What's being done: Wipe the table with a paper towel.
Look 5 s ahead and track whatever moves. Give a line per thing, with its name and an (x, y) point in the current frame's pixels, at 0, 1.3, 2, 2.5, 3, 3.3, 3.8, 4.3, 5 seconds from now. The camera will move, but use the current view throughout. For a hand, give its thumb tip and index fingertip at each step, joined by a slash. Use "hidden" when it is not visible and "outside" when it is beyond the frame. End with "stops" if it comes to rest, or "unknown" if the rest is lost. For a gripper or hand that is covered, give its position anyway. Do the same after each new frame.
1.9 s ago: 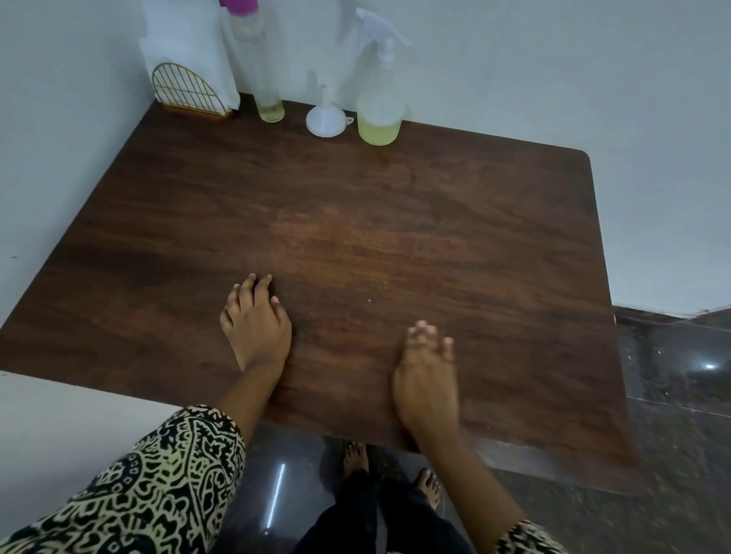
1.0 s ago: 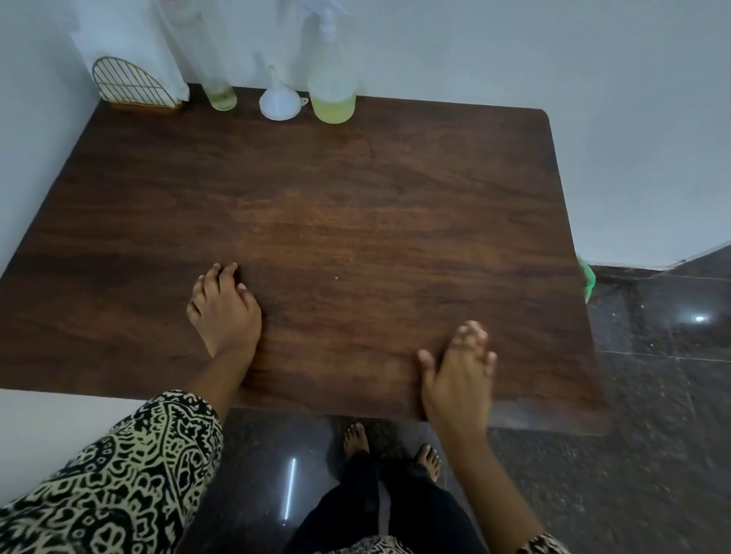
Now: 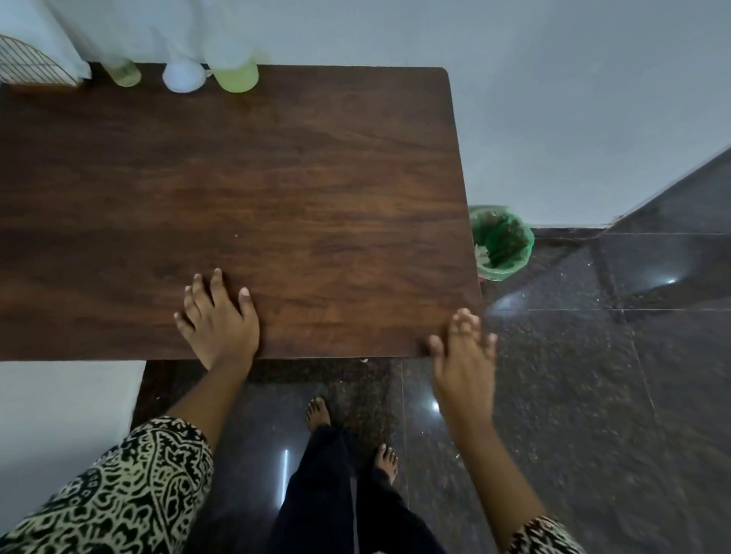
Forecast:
small white paper towel wad: (466, 316) (226, 223) (304, 176) (313, 170) (312, 165) (122, 231) (145, 254) (173, 274) (264, 307)
left hand: (242, 294)/(215, 276) (134, 224)/(116, 206) (136, 225)/(119, 208) (115, 226)/(110, 203) (102, 229)/(94, 199) (79, 234)/(67, 206) (94, 254)/(95, 229) (99, 271)/(92, 248) (110, 281)/(99, 258)
right hand: (434, 335)/(460, 316) (196, 262)/(231, 235) (270, 193)/(308, 177) (281, 186)/(316, 171) (286, 182)/(318, 164) (113, 267)/(120, 232) (128, 296)/(146, 256) (146, 319)/(174, 278) (222, 356)/(261, 317)

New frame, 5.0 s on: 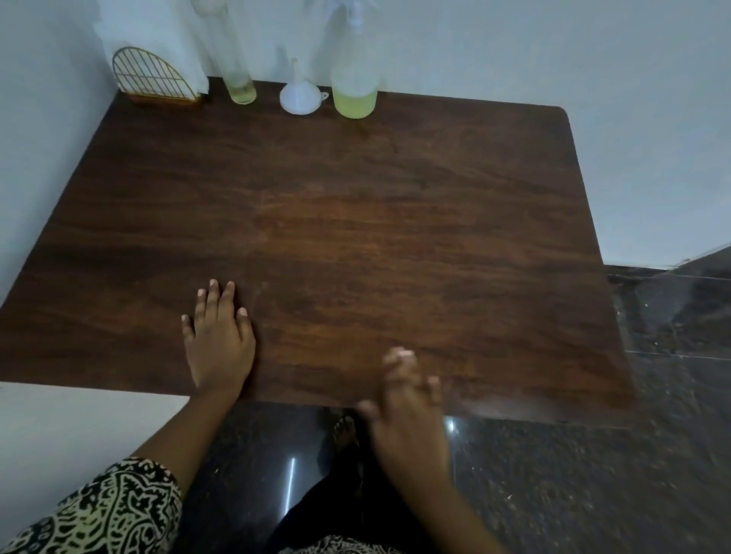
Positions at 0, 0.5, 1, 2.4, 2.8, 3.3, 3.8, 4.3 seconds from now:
small white paper towel wad: (400, 355) (361, 328) (359, 219) (435, 150) (453, 173) (393, 159) (348, 146) (416, 154)
left hand: (237, 312)/(225, 286) (238, 311)/(227, 287) (284, 224)/(272, 200) (302, 179)/(291, 163) (303, 180)/(293, 163) (310, 193)/(298, 170) stops
right hand: (362, 407)/(393, 364) (327, 378)/(356, 334) (352, 246)/(356, 227) (406, 165)/(432, 153) (421, 188)/(453, 175) (364, 185)/(392, 158) (330, 176)/(349, 146) (387, 174)/(417, 153)

